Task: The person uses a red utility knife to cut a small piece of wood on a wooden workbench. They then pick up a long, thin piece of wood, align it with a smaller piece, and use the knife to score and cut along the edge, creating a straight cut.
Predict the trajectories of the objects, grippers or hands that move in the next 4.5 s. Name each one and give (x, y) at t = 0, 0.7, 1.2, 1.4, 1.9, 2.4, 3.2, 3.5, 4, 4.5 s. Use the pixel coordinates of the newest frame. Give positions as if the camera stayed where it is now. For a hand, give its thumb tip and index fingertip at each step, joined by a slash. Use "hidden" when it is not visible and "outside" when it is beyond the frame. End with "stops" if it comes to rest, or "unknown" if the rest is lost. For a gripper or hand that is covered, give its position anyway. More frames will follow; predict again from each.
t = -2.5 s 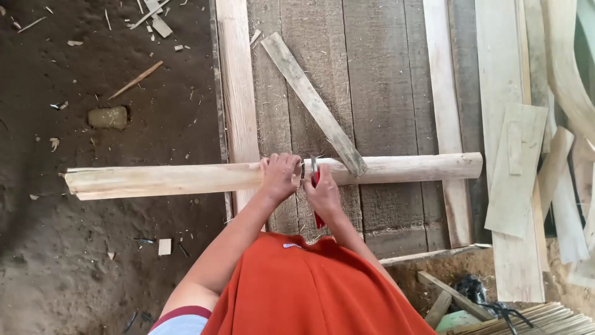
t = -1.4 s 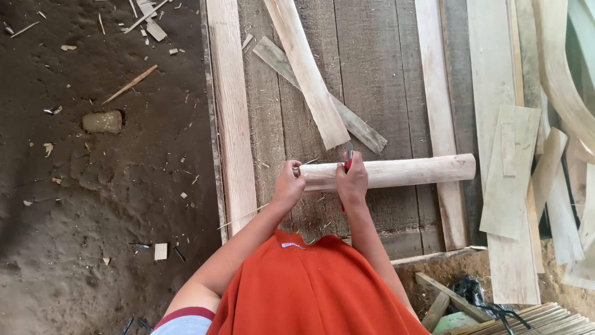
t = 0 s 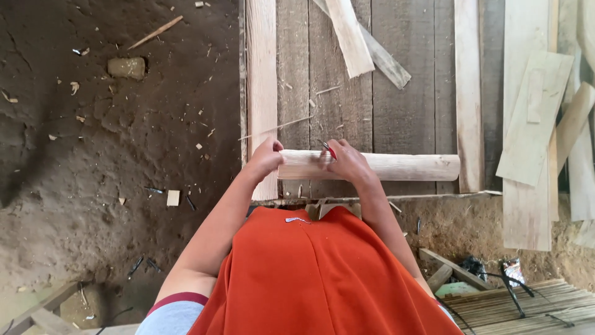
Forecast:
red utility knife: (332, 153) (327, 168) (351, 168) (352, 170) (386, 161) (393, 165) (304, 126) (288, 115) (313, 80) (337, 26)
curled pinkish veneer strip: (369, 167) (370, 181) (371, 179) (370, 180) (368, 181) (365, 179) (386, 181) stops
thin wood splinter: (275, 128) (275, 128) (275, 128) (275, 128) (275, 128) (275, 128) (269, 124) (277, 115) (312, 42) hidden
left hand: (282, 164)/(282, 151) (278, 173)/(281, 171) (314, 186)/(314, 175) (314, 187)/(313, 174) (316, 188)/(327, 172) (318, 183)/(332, 177) (292, 161)/(292, 156) (270, 136)/(269, 136) (244, 105)/(249, 107) (267, 48)/(274, 51)
right hand: (327, 171)/(329, 154) (328, 180)/(327, 170) (349, 183)/(353, 173) (349, 185)/(352, 175) (383, 175)/(386, 164) (389, 174)/(394, 164) (305, 132)/(303, 119) (288, 119)/(285, 108) (312, 76)/(314, 74) (323, 26)/(343, 24)

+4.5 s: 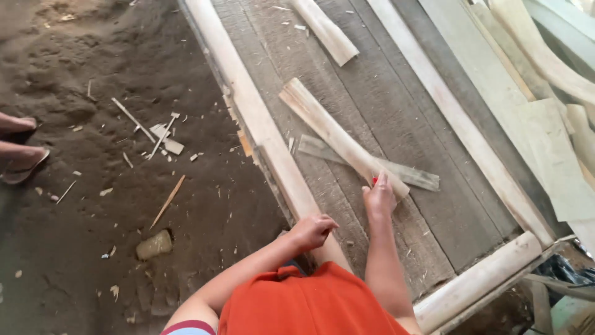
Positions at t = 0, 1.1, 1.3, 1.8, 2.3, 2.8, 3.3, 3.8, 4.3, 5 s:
red utility knife: (376, 181) (356, 95) (344, 62) (341, 32) (353, 55) (370, 103) (473, 299) outside (463, 262) (358, 137)
curled veneer strip with split end: (342, 140) (313, 80) (306, 56) (311, 47) (335, 47) (361, 86) (464, 247) (503, 333) hidden hidden
short curled veneer piece: (324, 28) (324, 28) (324, 28) (322, 24) (346, 38) (370, 90) hidden hidden hidden hidden
thin gray-green wooden slat: (377, 166) (377, 166) (377, 166) (377, 166) (377, 166) (377, 166) (377, 166) (377, 166) (377, 166) (369, 153)
thin wood splinter: hidden hidden hidden (322, 20) (333, 44) (346, 92) hidden hidden hidden hidden
left hand: (330, 230)/(336, 229) (331, 110)/(331, 109) (326, 81)/(326, 81) (326, 61)/(324, 64) (331, 37)/(330, 38) (354, 92)/(353, 78) (452, 275)/(451, 250) outside/(492, 331) (448, 263)/(457, 258) (332, 147)/(343, 135)
right hand: (364, 187)/(378, 177) (352, 100)/(357, 92) (340, 67)/(345, 59) (322, 42)/(345, 28) (336, 47)/(347, 55) (344, 90)/(363, 94) (451, 275)/(462, 281) outside (458, 261)/(460, 258) (356, 144)/(361, 128)

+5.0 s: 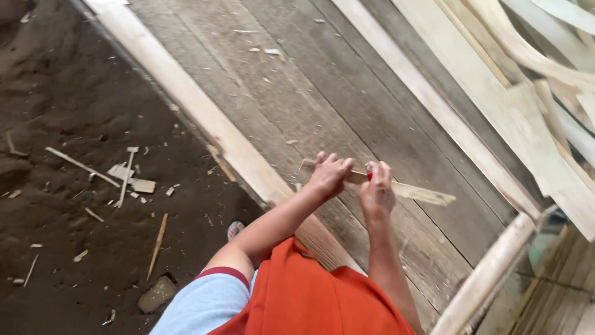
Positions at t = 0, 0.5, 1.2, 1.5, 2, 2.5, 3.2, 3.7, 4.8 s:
red utility knife: (370, 176) (256, 92) outside outside outside outside outside outside outside
thin gray-green wooden slat: (378, 182) (274, 111) (230, 24) (257, 7) stops
left hand: (338, 182)/(348, 169) (217, 117)/(212, 95) (165, 20)/(169, 5) outside outside outside outside outside outside
right hand: (369, 184)/(371, 166) (263, 102)/(263, 100) (203, 2)/(203, 4) outside outside outside outside (185, 7)/(200, 1) outside

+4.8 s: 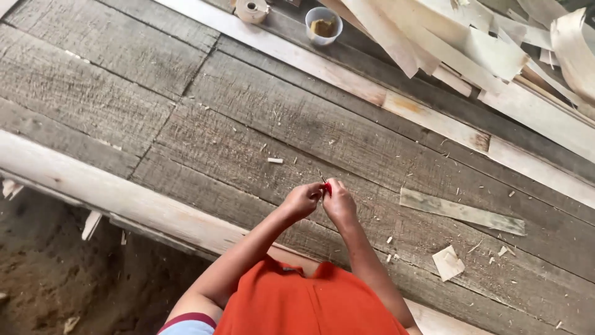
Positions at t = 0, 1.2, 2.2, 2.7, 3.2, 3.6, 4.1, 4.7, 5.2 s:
red utility knife: (327, 188) (325, 207) stops
long whitish veneer sheet with frayed end: (437, 9) (437, 9) outside (372, 46) (358, 75) (274, 43) (263, 68) stops
long beige veneer sheet with stains: hidden outside outside outside (336, 39) (328, 86) (324, 78) stops
left hand: (320, 195)/(327, 188) (371, 102)/(380, 94) (370, 5)/(362, 9) outside/(304, 3) (301, 98)/(304, 98) (289, 132)/(279, 119) (303, 113)/(315, 124) (352, 79)/(358, 79) (358, 62)/(361, 59)
right hand: (327, 192)/(325, 188) (375, 106)/(372, 94) (428, 24)/(423, 31) (490, 124)/(496, 124) (504, 107)/(520, 106) (440, 76)/(464, 69) (398, 51)/(403, 46) (421, 25)/(410, 28) (451, 40)/(447, 42)

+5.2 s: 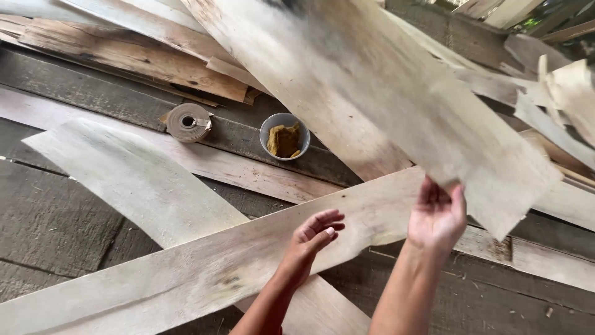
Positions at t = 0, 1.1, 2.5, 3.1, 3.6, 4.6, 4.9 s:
long whitish veneer sheet with frayed end: (200, 221) (200, 221) outside outside outside outside outside
long beige veneer sheet with stains: (274, 247) (274, 247) (350, 254) (335, 300) outside outside outside
wide veneer sheet with knot hole: (325, 42) outside outside outside outside outside outside
left hand: (333, 231)/(337, 212) outside/(255, 325) outside outside outside outside outside
right hand: (460, 187)/(452, 179) outside outside outside outside outside outside

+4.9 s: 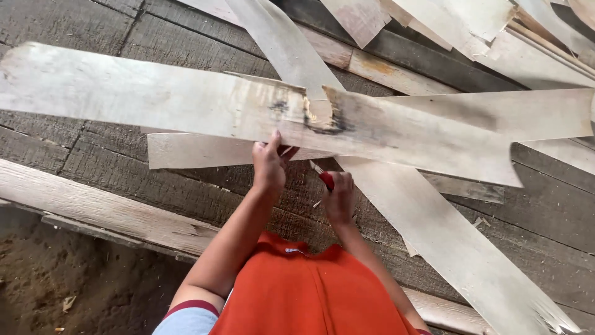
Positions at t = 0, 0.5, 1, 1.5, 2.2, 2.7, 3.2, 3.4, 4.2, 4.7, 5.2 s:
red utility knife: (326, 180) (305, 164) (302, 163) (333, 158) (340, 161) (391, 173) (369, 178) (371, 173) (367, 178) (345, 193) (394, 226)
thin gray-green wooden slat: (456, 187) (456, 187) (456, 187) (456, 187) (456, 187) (456, 187) hidden hidden hidden (382, 195) (370, 203)
long whitish veneer sheet with frayed end: (381, 186) (381, 186) (381, 186) (389, 206) (402, 211) (453, 217) stops
long beige veneer sheet with stains: (418, 109) (322, 145) (325, 145) (413, 192) (429, 195) (477, 200) (564, 203) stops
wide veneer sheet with knot hole: (274, 112) (267, 93) (271, 89) (261, 103) (262, 109) (275, 111) (260, 116) (237, 114) (241, 130) stops
left hand: (277, 132)/(277, 139) (264, 124)/(262, 132) (268, 123)/(266, 129) (265, 130)/(262, 137) (261, 139)/(260, 143) (271, 137)/(270, 142) (245, 140)/(245, 142) (221, 139)/(221, 140) (312, 172)/(316, 171) (355, 178)/(359, 186) (358, 203)/(365, 191)
right hand: (328, 183)/(328, 175) (307, 159)/(305, 150) (294, 152)/(294, 155) (340, 158)/(340, 156) (348, 175)/(348, 162) (399, 185)/(403, 176) (370, 189)/(368, 188) (379, 186)/(376, 183) (364, 191)/(373, 182) (350, 204)/(360, 188) (384, 212)/(383, 220)

